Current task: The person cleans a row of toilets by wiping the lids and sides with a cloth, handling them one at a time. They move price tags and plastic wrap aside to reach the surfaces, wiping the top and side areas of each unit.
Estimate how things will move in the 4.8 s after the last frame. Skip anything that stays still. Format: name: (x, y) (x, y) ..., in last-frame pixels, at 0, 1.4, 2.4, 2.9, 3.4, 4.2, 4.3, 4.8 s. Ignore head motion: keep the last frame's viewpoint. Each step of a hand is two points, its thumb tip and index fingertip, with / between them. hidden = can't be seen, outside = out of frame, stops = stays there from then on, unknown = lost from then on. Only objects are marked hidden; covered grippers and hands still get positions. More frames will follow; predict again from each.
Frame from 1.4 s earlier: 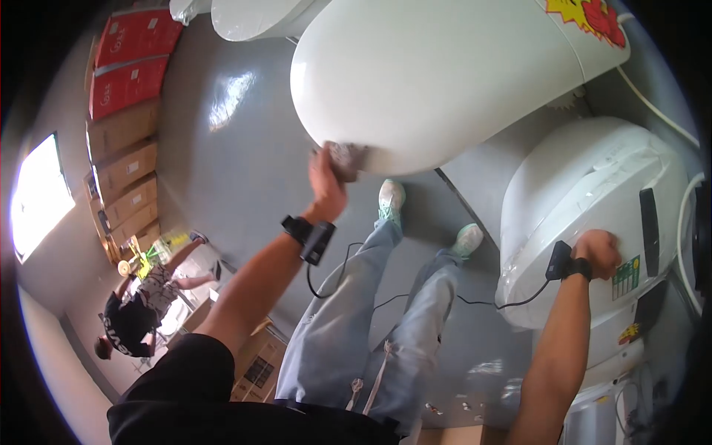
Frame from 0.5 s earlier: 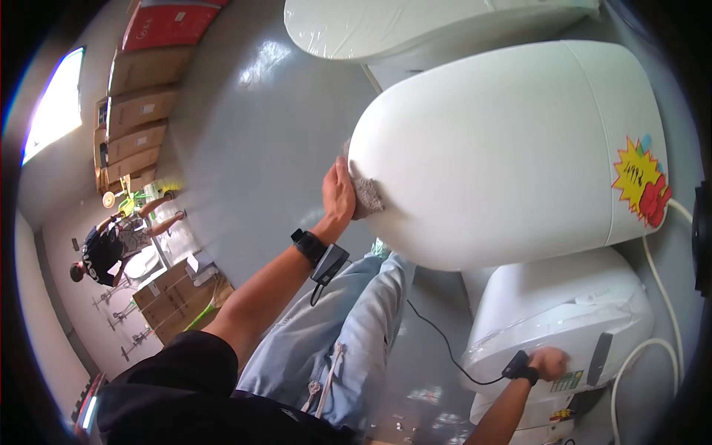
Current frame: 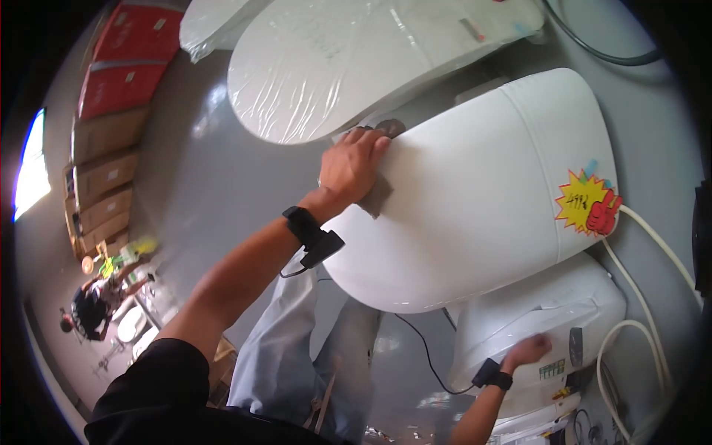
gray-brown cleaning cloth: (377, 189) (525, 121) (554, 114) (551, 103) (537, 108) stops
yellow starburst 499 price tag: (587, 205) (587, 205) (587, 205) (587, 205) (587, 205) (584, 207) (588, 221) (584, 217)
left hand: (383, 139)/(379, 136) (556, 86)/(547, 69) (589, 95)/(600, 90) (533, 148)/(561, 128) (516, 156)/(546, 138) unknown
right hand: (542, 334)/(544, 336) (533, 265)/(515, 275) (531, 263)/(518, 275) (531, 262)/(519, 276) (527, 260)/(514, 273) (588, 217)/(604, 230) (597, 233)/(604, 240) (590, 219)/(607, 230)

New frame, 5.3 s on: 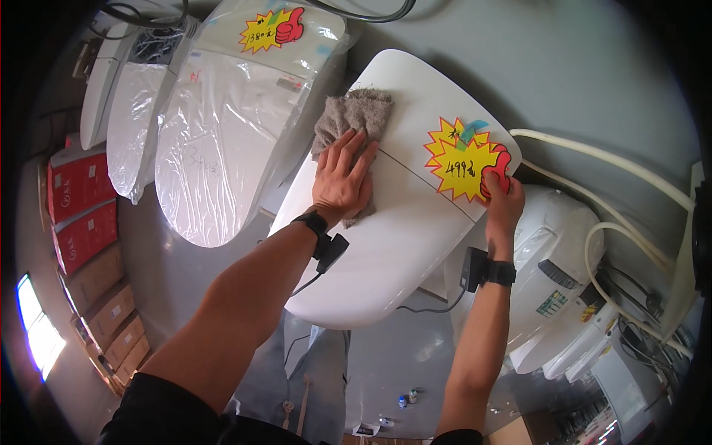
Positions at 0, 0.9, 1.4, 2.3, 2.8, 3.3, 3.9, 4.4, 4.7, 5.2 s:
yellow starburst 499 price tag: (469, 167) (475, 165) (471, 170) (471, 157) (469, 165) (467, 168) (478, 158) (478, 156) (479, 153) (475, 150)
yellow starburst 880 price tag: (453, 136) (453, 136) (453, 136) (453, 136) (453, 136) (453, 136) (444, 140) (442, 138) (440, 135) (437, 123)
right hand: (488, 171)/(495, 173) (499, 173)/(495, 168) (499, 177)/(496, 177) (443, 155)/(464, 130) (442, 165)/(468, 143) (433, 189)/(466, 185) (449, 190)/(461, 198) (461, 185)/(471, 192) (453, 160)/(472, 186) (457, 174)/(461, 174)

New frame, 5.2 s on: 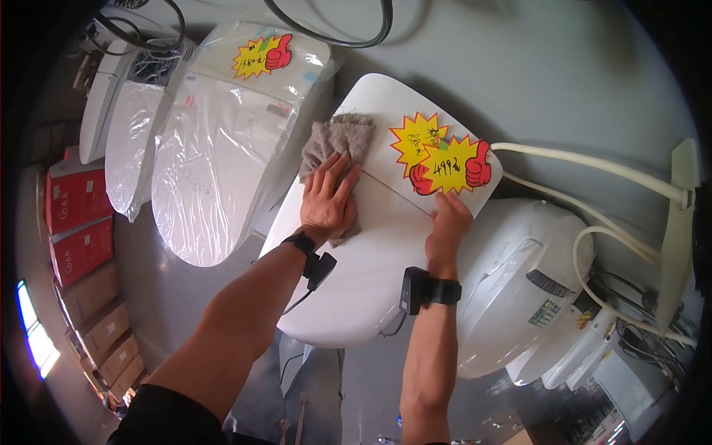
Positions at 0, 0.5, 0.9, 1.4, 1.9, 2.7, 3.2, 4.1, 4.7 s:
gray-brown cleaning cloth: (336, 147) (335, 147) (335, 146) (334, 147) (334, 148) (333, 146) (333, 146) (332, 148) (412, 126)
yellow starburst 499 price tag: (455, 167) (444, 168) (443, 172) (443, 173) (441, 170) (440, 175) (431, 186) (450, 190) (482, 171)
yellow starburst 880 price tag: (417, 142) (419, 133) (419, 133) (419, 133) (419, 133) (414, 148) (418, 151) (443, 152) (473, 155)
right hand: (439, 191)/(444, 191) (421, 195)/(422, 186) (419, 204)/(412, 198) (418, 209)/(419, 213) (404, 203)/(417, 215) (396, 162)/(440, 128) (402, 158)/(434, 129) (440, 151)/(454, 141) (442, 159)/(452, 161)

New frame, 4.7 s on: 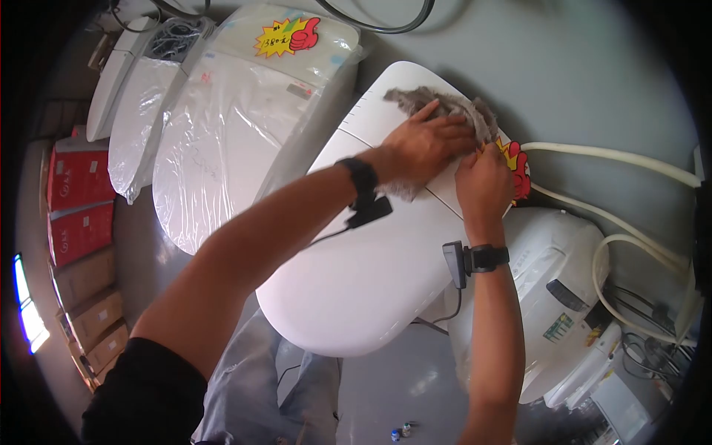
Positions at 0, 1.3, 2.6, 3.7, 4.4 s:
gray-brown cleaning cloth: (445, 115) (338, 277) (349, 246) (464, 238) (501, 161)
yellow starburst 499 price tag: (513, 169) (450, 165) (450, 165) (450, 121) (447, 113)
yellow starburst 880 price tag: (507, 149) hidden (482, 148) (483, 150) (476, 133)
left hand: (450, 155)/(474, 140) (325, 310)/(343, 298) (352, 214)/(350, 191) (422, 184)/(452, 168) (419, 183)/(445, 163)
right hand: (474, 153)/(484, 156) (465, 97)/(465, 103) (413, 285)/(440, 255) (435, 245)/(470, 222) (498, 170)/(516, 142)

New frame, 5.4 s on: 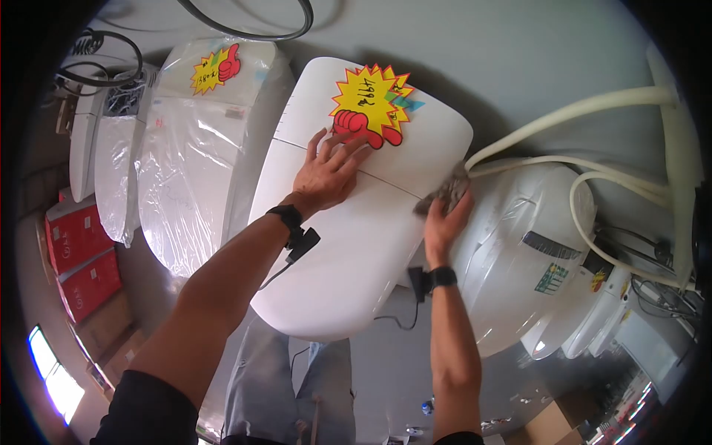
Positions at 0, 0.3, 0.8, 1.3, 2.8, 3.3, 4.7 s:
gray-brown cleaning cloth: (446, 191) (449, 165) (417, 256) (357, 335) (479, 205) (521, 149) (485, 222)
left hand: (350, 167)/(370, 147) (347, 168)/(368, 145) (346, 166)/(364, 144) (323, 221)/(332, 212) (487, 204)/(489, 197) (528, 150)/(520, 150) (485, 233)/(486, 211)
right hand: (442, 195)/(467, 176) (455, 159)/(477, 151) (417, 240)/(418, 230) (368, 321)/(358, 313) (533, 236)/(554, 226) (531, 232)/(553, 223) (560, 189)/(571, 185)

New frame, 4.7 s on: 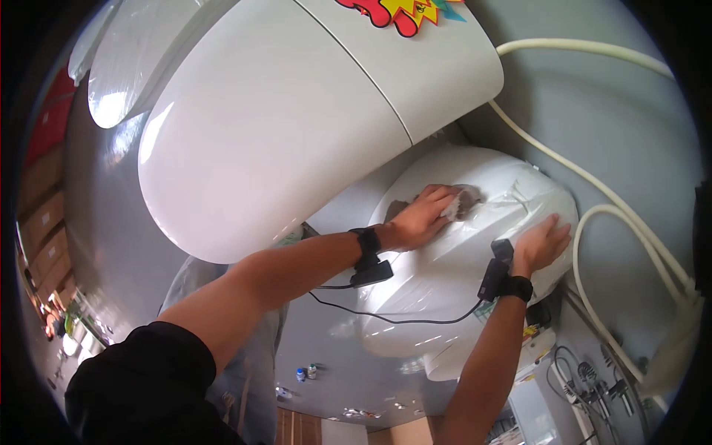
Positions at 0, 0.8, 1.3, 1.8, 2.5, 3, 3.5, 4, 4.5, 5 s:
gray-brown cleaning cloth: (456, 204) (510, 143) (492, 140) (455, 160) (400, 189) (353, 279) (355, 252) (365, 203) (356, 252) (384, 251)
left hand: (449, 218)/(464, 192) (510, 153)/(506, 149) (495, 134)/(494, 142) (510, 146)/(506, 149) (403, 180)/(406, 177) (347, 267)/(355, 272) (353, 240)/(359, 247) (369, 203)/(372, 202) (357, 245)/(366, 242) (386, 265)/(392, 247)

